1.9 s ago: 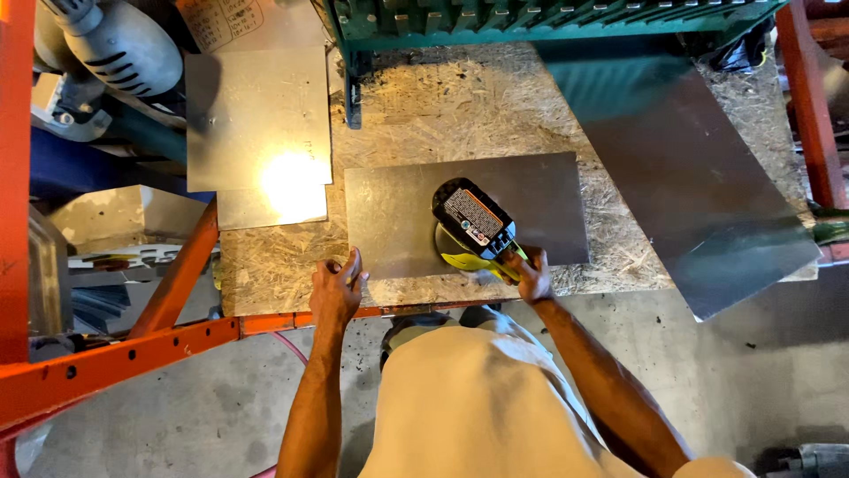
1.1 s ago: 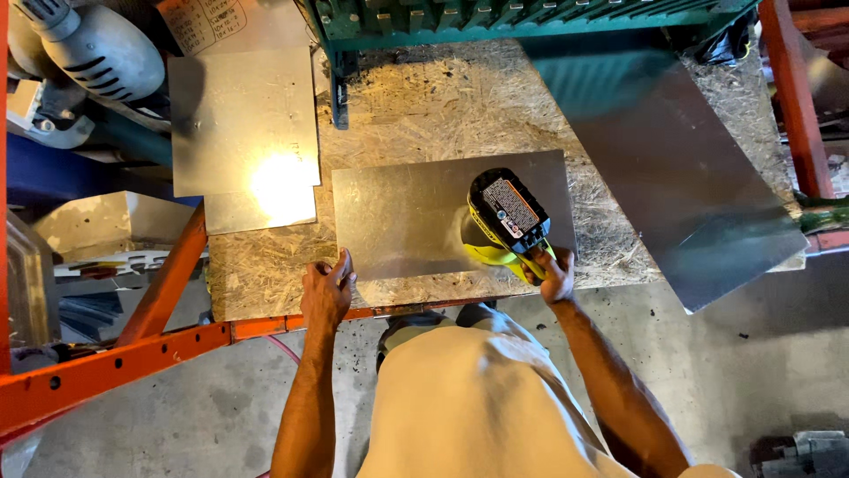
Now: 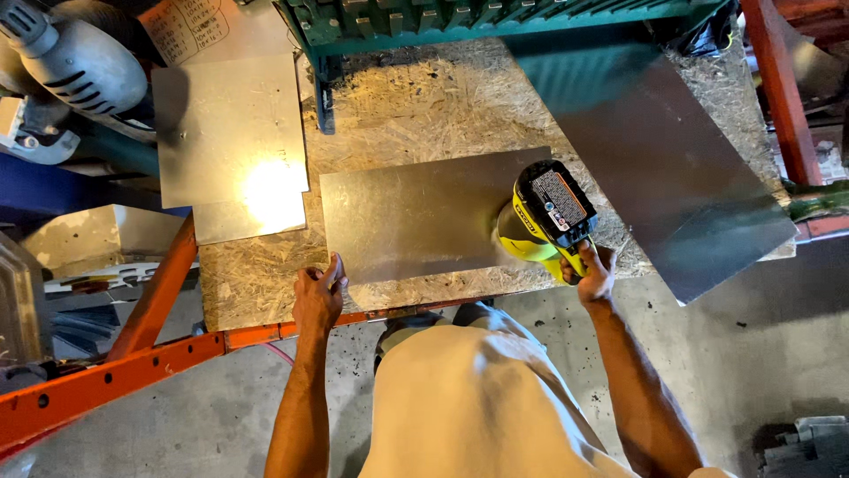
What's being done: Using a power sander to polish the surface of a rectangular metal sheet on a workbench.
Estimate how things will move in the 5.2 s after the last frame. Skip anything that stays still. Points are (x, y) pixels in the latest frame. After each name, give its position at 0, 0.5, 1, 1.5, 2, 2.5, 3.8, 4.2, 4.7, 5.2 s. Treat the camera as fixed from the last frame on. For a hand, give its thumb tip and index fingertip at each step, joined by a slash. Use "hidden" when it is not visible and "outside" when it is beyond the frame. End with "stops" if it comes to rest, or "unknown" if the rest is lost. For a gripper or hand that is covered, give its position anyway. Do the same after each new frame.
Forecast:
yellow-green cordless power sander: (547, 218) (546, 188) (520, 158) (484, 161) (434, 166) (382, 175) (338, 210) (340, 230) (370, 247) (420, 239)
left hand: (343, 281)/(335, 257) (343, 282)/(335, 258) (345, 282)/(335, 256) (343, 281)/(334, 256) (342, 282)/(335, 258) (342, 281)/(334, 256) (336, 282)/(333, 281) (336, 285)/(333, 280) (335, 284)/(331, 277) (342, 284)/(330, 263)
right hand: (581, 240)/(572, 257) (579, 207)/(568, 226) (555, 173)/(548, 193) (517, 174)/(514, 194) (465, 181)/(471, 193) (409, 183)/(416, 199) (358, 221)/(376, 240) (359, 244)/(378, 260) (400, 266)/(407, 277) (452, 257)/(464, 254)

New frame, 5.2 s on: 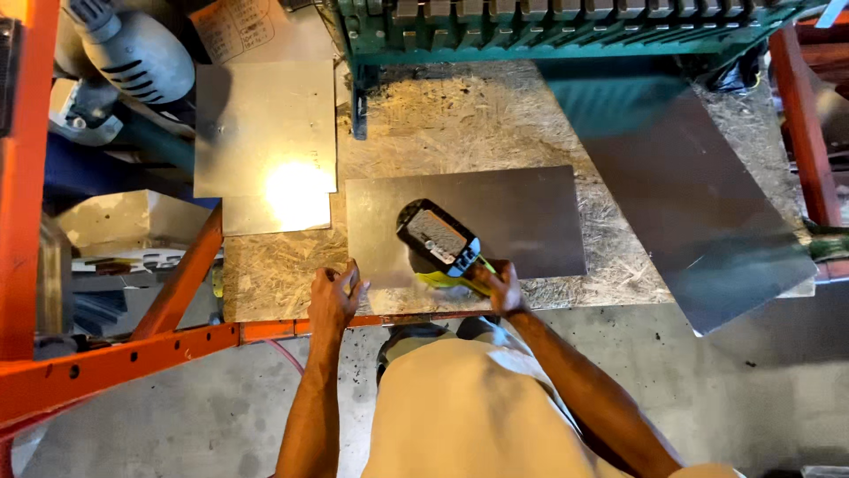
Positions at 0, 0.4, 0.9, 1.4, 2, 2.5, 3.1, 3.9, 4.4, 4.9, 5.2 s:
yellow-green cordless power sander: (443, 248) (483, 243) (536, 237) (573, 238) (573, 191) (560, 175) (497, 181) (409, 189) (366, 186) (374, 218) (369, 232)
left hand: (364, 285)/(355, 264) (370, 283)/(356, 263) (370, 284)/(358, 262) (369, 284)/(358, 263) (368, 285)/(357, 262) (368, 283)/(355, 261) (368, 284)/(356, 261) (367, 284)/(355, 260) (364, 282)/(356, 260) (358, 285)/(355, 270) (355, 284)/(352, 282)
right hand: (474, 268)/(486, 266) (521, 266)/(526, 271) (563, 265)/(554, 278) (601, 266)/(588, 280) (601, 213)/(588, 231) (587, 197)/(579, 215) (524, 199)/(523, 215) (432, 202)/(444, 224) (399, 194)/(418, 213) (402, 229)/(414, 250) (388, 246)/(400, 263)

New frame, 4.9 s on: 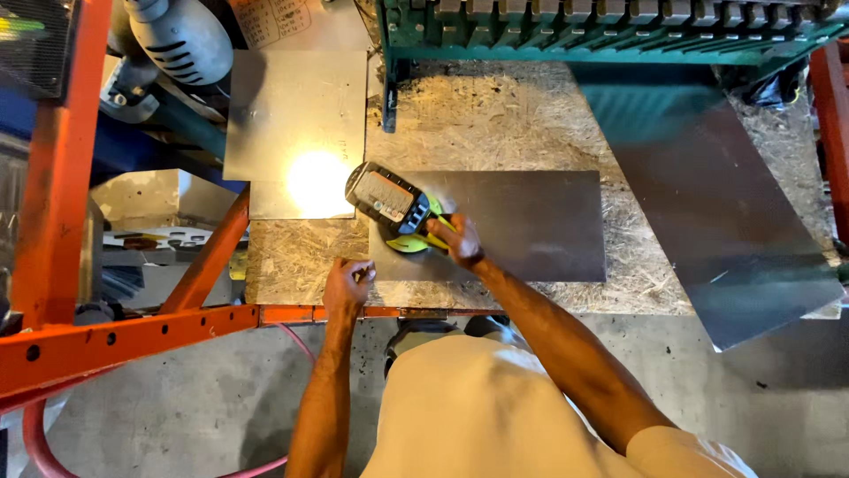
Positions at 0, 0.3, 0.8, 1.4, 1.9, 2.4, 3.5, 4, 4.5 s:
yellow-green cordless power sander: (397, 210) (393, 223) (416, 246) (479, 245) (521, 236) (578, 238) (627, 242) (694, 228) (722, 223)
right hand: (424, 222)/(434, 244) (411, 238)/(421, 256) (439, 266)/(445, 283) (514, 273)/(522, 270) (550, 259)/(546, 272) (610, 261)/(599, 275) (650, 290)/(633, 285) (735, 260)/(694, 263) (755, 251)/(726, 261)

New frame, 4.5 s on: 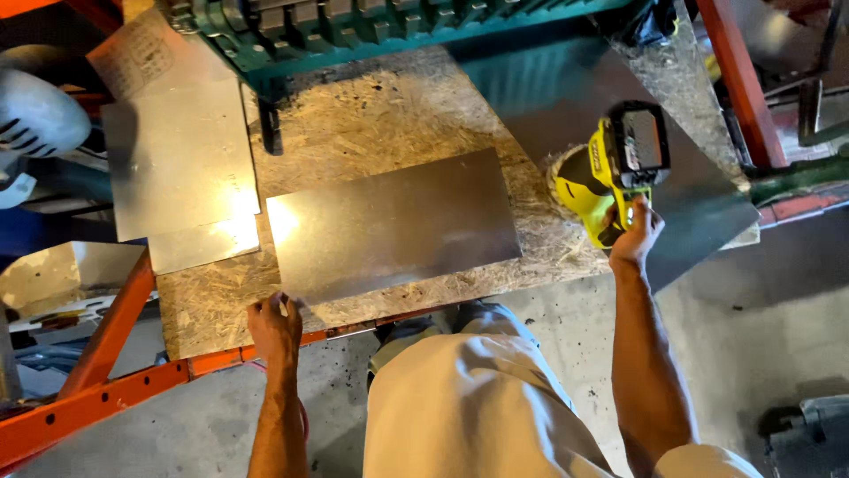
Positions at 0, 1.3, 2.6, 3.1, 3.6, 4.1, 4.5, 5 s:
yellow-green cordless power sander: (613, 175) (619, 168) (619, 168) (619, 168) (619, 168) (615, 173) (618, 155) (523, 202)
rectangular metal sheet: (394, 226) (390, 228) (390, 199) (400, 223) (403, 229) (403, 230) (403, 226) (392, 227)
left hand: (291, 300)/(283, 293) (307, 290)/(281, 299) (243, 243)/(242, 224) (267, 222)/(271, 225) (289, 237)/(284, 232) (274, 244)/(272, 243) (270, 275)/(267, 275) (269, 274)/(266, 274)
right hand: (647, 196)/(626, 211) (506, 232)/(519, 230) (521, 185)/(522, 178) (507, 172)/(540, 134) (504, 183)/(532, 159) (629, 204)/(612, 205) (646, 185)/(619, 192) (571, 225)/(546, 243)

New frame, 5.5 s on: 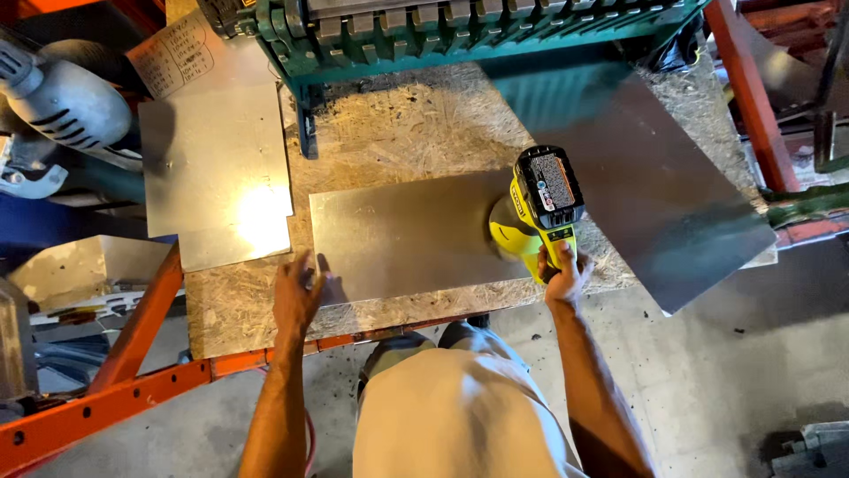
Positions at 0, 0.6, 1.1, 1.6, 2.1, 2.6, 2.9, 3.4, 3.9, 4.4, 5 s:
yellow-green cordless power sander: (539, 210) (530, 217) (538, 224) (534, 210) (522, 177) (477, 173) (453, 180) (406, 195) (373, 201) (345, 201) (327, 200)
left hand: (323, 274)/(306, 254) (336, 289)/(324, 262) (334, 291)/(321, 267) (332, 293)/(314, 266) (331, 293)/(315, 266) (330, 292)/(315, 267) (332, 294)/(315, 268) (329, 294)/(313, 272) (321, 298)/(319, 274) stops
right hand: (566, 239)/(544, 249) (553, 249)/(546, 255) (556, 252)/(552, 266) (549, 237)/(542, 252) (538, 197)/(532, 216) (497, 193)/(493, 211) (473, 199)/(472, 217) (426, 214)/(430, 228) (394, 220)/(404, 228) (364, 219)/(371, 229) (346, 219)/(355, 233)

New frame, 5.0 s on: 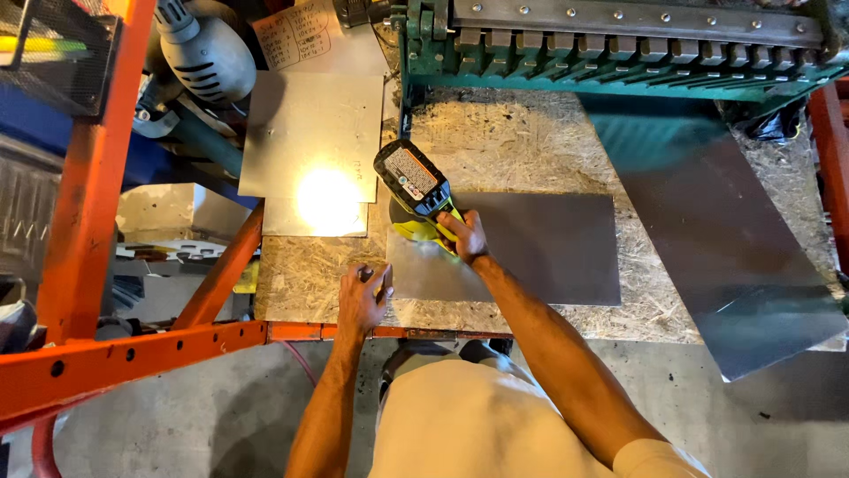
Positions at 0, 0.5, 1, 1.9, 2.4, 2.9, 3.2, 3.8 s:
yellow-green cordless power sander: (418, 195) (422, 220) (427, 241) (444, 266) (434, 244) (421, 200) (412, 182) (417, 224)
left hand: (389, 291)/(388, 268) (394, 289)/(391, 279) (388, 289)/(389, 281) (390, 291)/(389, 265) (397, 289)/(389, 269) (397, 289)/(390, 265) (394, 290)/(390, 268) (388, 286)/(369, 270)
right hand: (437, 216)/(441, 231) (440, 246)/(445, 263) (446, 269)/(449, 285) (467, 291)/(469, 294) (457, 270)/(461, 287) (434, 222)/(436, 239) (424, 203)/(428, 223) (434, 248)/(440, 269)

